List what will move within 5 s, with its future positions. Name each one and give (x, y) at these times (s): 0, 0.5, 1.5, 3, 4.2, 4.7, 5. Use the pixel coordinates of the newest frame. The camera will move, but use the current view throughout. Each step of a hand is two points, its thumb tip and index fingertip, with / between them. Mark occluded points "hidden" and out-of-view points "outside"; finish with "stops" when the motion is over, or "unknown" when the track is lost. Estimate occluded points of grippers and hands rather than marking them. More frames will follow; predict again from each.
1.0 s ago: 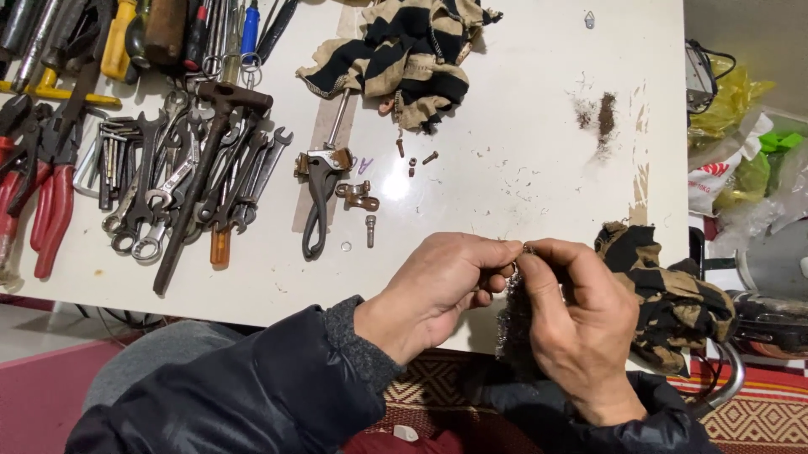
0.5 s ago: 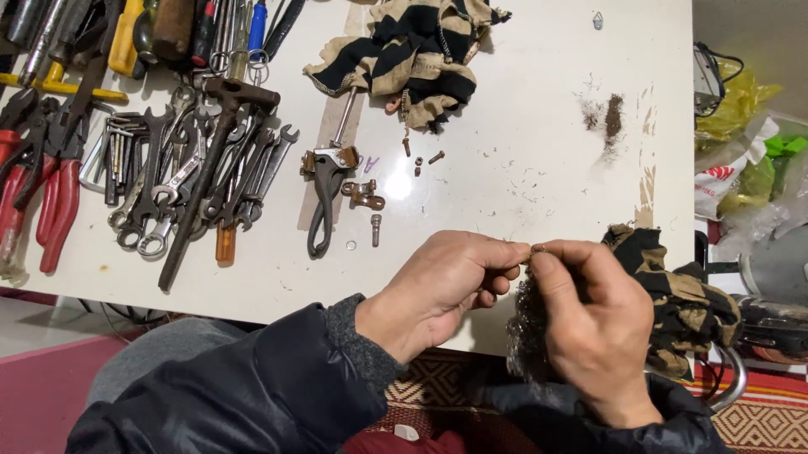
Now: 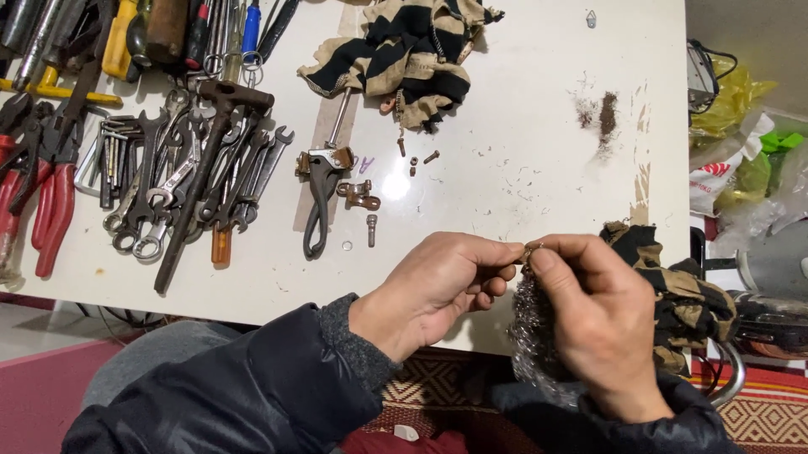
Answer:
steel wool scrubber: (535, 332) (545, 335) (534, 317) (548, 321) (542, 257) (558, 244) (557, 241)
small rusty screw: (526, 252) (530, 254) (540, 244) (543, 240) (515, 233) (523, 239) (528, 243)
left hand: (518, 251)/(526, 257) (522, 253)/(528, 259) (532, 243)/(536, 256) (517, 252)/(523, 239) (523, 246)/(529, 216) (529, 252)/(536, 220) (526, 249)/(531, 234)
right hand: (539, 257)/(536, 248) (546, 255)/(539, 248) (548, 257)/(549, 237) (549, 250)/(546, 236) (539, 279)/(553, 259) (560, 258)/(554, 229) (561, 258)/(568, 208)

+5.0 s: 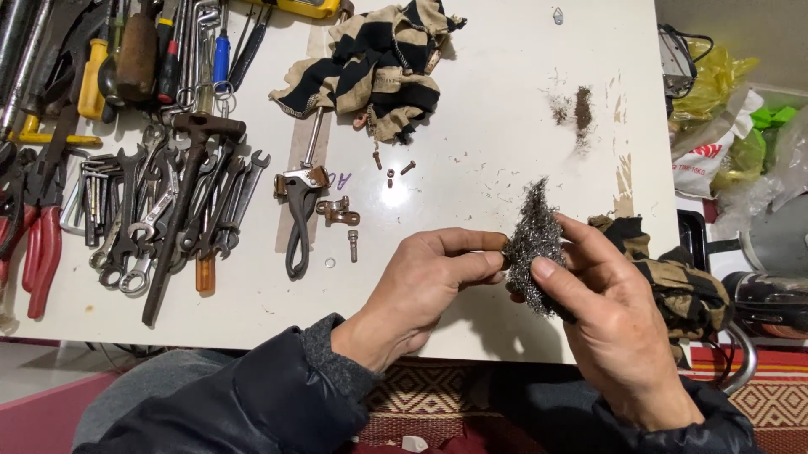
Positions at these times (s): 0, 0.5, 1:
steel wool scrubber: (535, 248) (534, 256) (521, 263)
left hand: (502, 260)/(509, 244) (502, 258)/(510, 244) (496, 261)/(499, 259)
right hand: (539, 266)/(545, 214) (529, 276)/(551, 227) (513, 278)/(535, 245)

